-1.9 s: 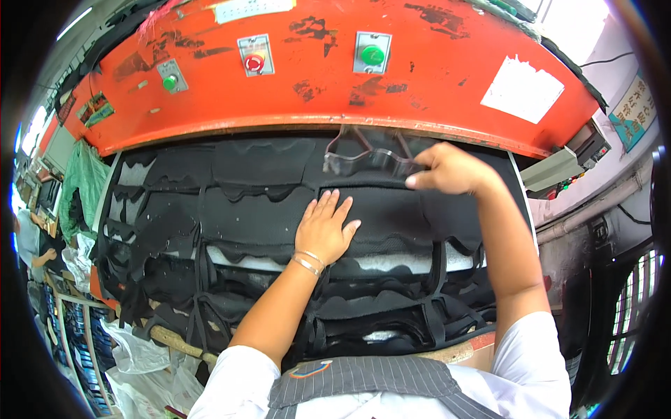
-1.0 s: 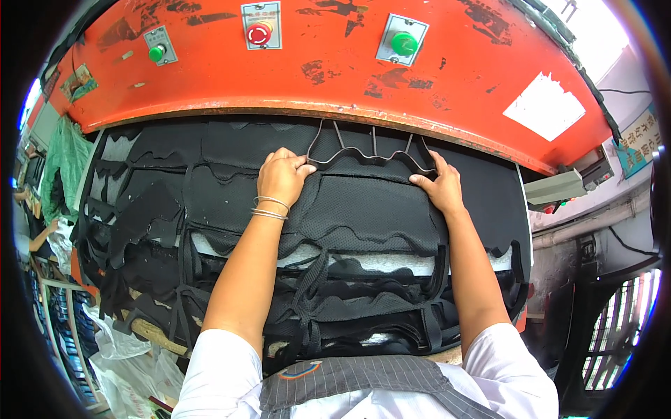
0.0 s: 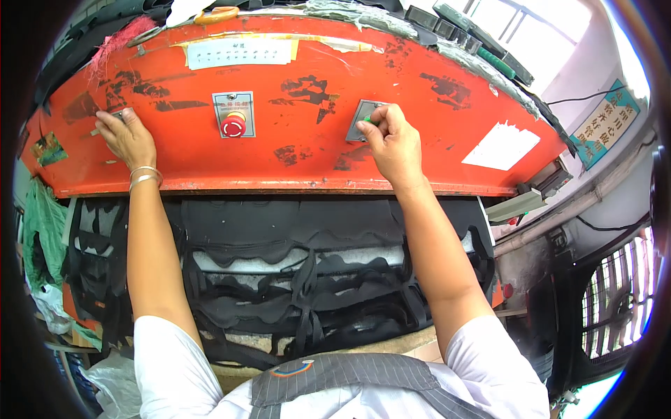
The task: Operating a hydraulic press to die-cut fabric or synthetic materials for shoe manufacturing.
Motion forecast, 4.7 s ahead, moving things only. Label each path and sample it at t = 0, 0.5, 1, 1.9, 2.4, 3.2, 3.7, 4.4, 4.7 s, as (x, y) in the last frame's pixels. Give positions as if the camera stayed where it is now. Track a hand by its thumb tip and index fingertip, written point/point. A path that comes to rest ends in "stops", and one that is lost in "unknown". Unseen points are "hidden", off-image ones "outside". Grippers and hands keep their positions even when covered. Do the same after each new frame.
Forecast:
metal cutting die frame: hidden hidden hidden (335, 214) (333, 210) (498, 196) (428, 240) (421, 236) (428, 240)
sliding press table covered with black fabric: (288, 262) (288, 262) (281, 245) (306, 268) stops
left hand: (126, 107)/(98, 113) (322, 326)/(318, 325) (368, 332)/(356, 336) (293, 243)/(287, 238) (293, 242)/(286, 238) (310, 239)/(302, 221) (381, 281)/(379, 272) (368, 244)/(362, 231) (390, 273)/(383, 263)
right hand: (362, 126)/(377, 118) (385, 318)/(389, 306) (383, 343)/(388, 327) (379, 235)/(383, 231) (344, 242)/(348, 221) (460, 217)/(454, 200) (427, 232)/(417, 221) (442, 259)/(454, 251) (441, 260)/(455, 252)

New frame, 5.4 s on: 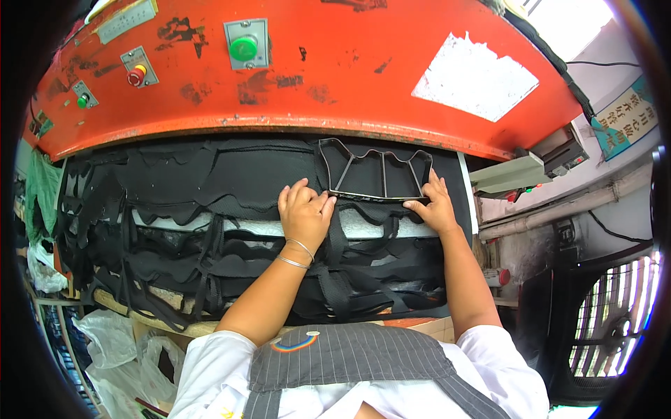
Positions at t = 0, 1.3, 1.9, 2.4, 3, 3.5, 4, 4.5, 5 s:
metal cutting die frame: (375, 173) hidden (381, 150) (367, 208) (418, 160) (377, 146) (367, 146) (369, 147) hidden
sliding press table covered with black fabric: (267, 220) (272, 178) (284, 191) (275, 210) stops
left hand: (333, 201)/(326, 194) (288, 235)/(290, 227) (304, 243)/(296, 245) (321, 228)/(321, 221) (346, 212)/(341, 191) (324, 174)/(323, 164) (317, 164)/(316, 159) (321, 168)/(318, 158) (162, 97)/(141, 94)
right hand: (405, 206)/(425, 198) (308, 248)/(318, 225) (339, 266)/(341, 252) (377, 239)/(381, 223) (446, 207)/(448, 203) (392, 180)/(391, 160) (406, 168)/(417, 153) (407, 169)/(415, 164) (334, 130)/(347, 104)

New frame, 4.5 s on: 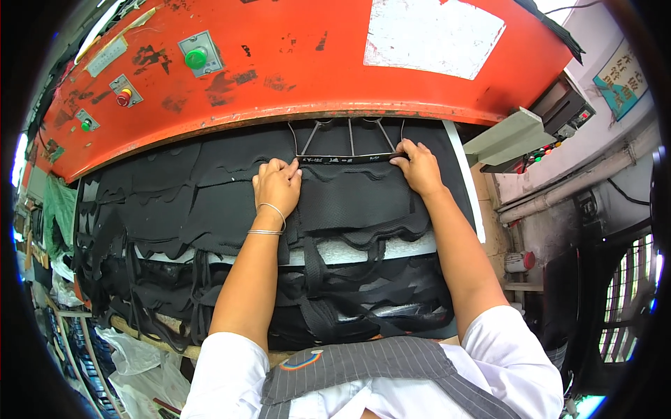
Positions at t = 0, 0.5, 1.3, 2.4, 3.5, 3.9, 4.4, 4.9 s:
metal cutting die frame: (347, 142) hidden hidden (343, 156) (338, 157) (399, 92) (368, 305) (368, 316)
stack of black cut fabric pieces: hidden hidden hidden hidden hidden (362, 162) (357, 154) (350, 143)
left hand: (299, 172)/(296, 163) (147, 130)/(129, 130) (247, 291)/(247, 288) (306, 178)/(302, 172) (306, 184)/(303, 180) (332, 146)/(325, 129) (331, 166)/(311, 144) (311, 146)/(302, 124)
right hand: (393, 159)/(401, 152) (293, 127)/(306, 100) (258, 288)/(259, 265) (344, 180)/(350, 173) (339, 204)/(359, 182) (393, 167)/(384, 165) (387, 346)/(390, 327) (349, 225)/(355, 179)

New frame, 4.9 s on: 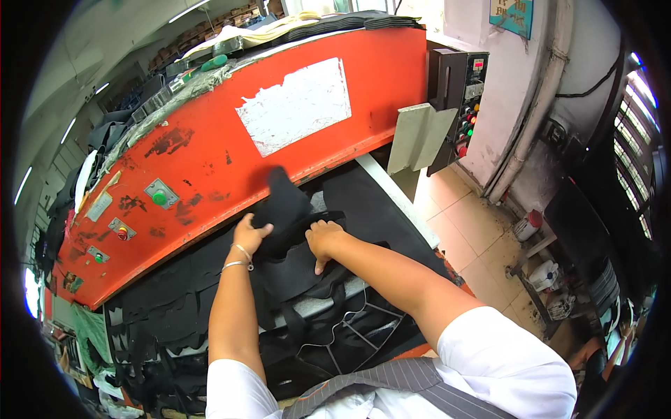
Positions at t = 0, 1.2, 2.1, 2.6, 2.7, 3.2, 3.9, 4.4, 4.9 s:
stack of black cut fabric pieces: (281, 213) (253, 273) (314, 305) (310, 339) (288, 363) (231, 336) (247, 274) (234, 341) (206, 371)
stack of black cut fabric pieces: (299, 270) (305, 262) (385, 168) (251, 272) (253, 268) (245, 270) (554, 281) (209, 241) (176, 404)
left hand: (268, 225)/(259, 212) (243, 271)/(243, 260) (289, 296)/(296, 282) (284, 319)/(294, 308) (272, 341)/(281, 331) (227, 308)/(227, 293) (252, 291)/(250, 276) (241, 311)/(241, 315) (215, 343)/(203, 340)
right hand: (318, 272)/(311, 236) (313, 264)/(314, 245) (401, 148)/(392, 141) (293, 258)/(294, 243) (298, 253)/(298, 241) (307, 250)/(309, 238) (556, 276)/(571, 258) (242, 225)/(257, 199) (196, 361)/(198, 350)

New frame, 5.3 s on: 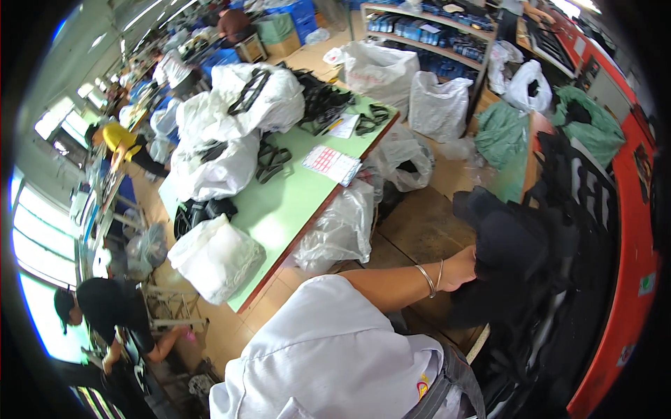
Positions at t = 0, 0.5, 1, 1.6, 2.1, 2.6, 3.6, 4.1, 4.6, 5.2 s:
stack of black cut fabric pieces: (503, 251) (479, 199) (392, 172) (385, 184) (475, 155) (604, 119) (584, 140) (577, 177) (579, 248) (574, 198)
stack of black cut fabric pieces: (576, 368) (583, 327) (454, 145) (424, 168) (488, 172) (604, 119) (584, 140) (577, 177) (579, 248) (574, 198)
left hand: (499, 275)/(508, 260) (478, 220)/(479, 209) (384, 177)/(384, 182) (420, 184)/(424, 177) (459, 175)/(468, 178) (436, 167)/(440, 173) (489, 142)/(489, 145) (509, 135)/(509, 136) (510, 122)/(511, 122) (517, 55)/(516, 57)
right hand: (532, 379)/(541, 374) (584, 341)/(599, 334) (446, 179)/(449, 166) (419, 184)/(419, 184) (492, 169)/(494, 171) (618, 164)/(619, 167) (581, 181)/(587, 189) (574, 203)/(588, 218) (570, 262)/(582, 281) (574, 215)/(583, 233)

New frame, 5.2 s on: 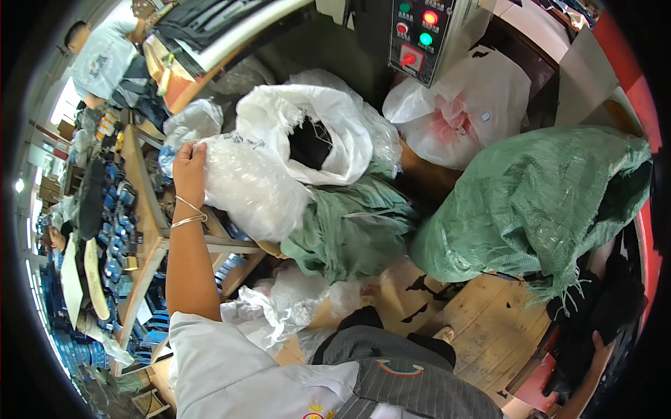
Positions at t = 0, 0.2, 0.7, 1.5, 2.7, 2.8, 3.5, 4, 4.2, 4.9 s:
stack of black cut fabric pieces: (592, 319) (582, 305) (589, 309) hidden hidden hidden hidden hidden hidden hidden
stack of black cut fabric pieces: (592, 319) (582, 305) (589, 309) hidden hidden hidden hidden hidden hidden hidden
translucent white plastic bag: (250, 186) (231, 196) outside hidden hidden hidden hidden hidden hidden hidden
left hand: (205, 145)/(209, 150) (170, 135)/(171, 145) outside unknown
right hand: (596, 336)/(608, 324) (593, 326)/(606, 316) (584, 325)/(601, 315) unknown

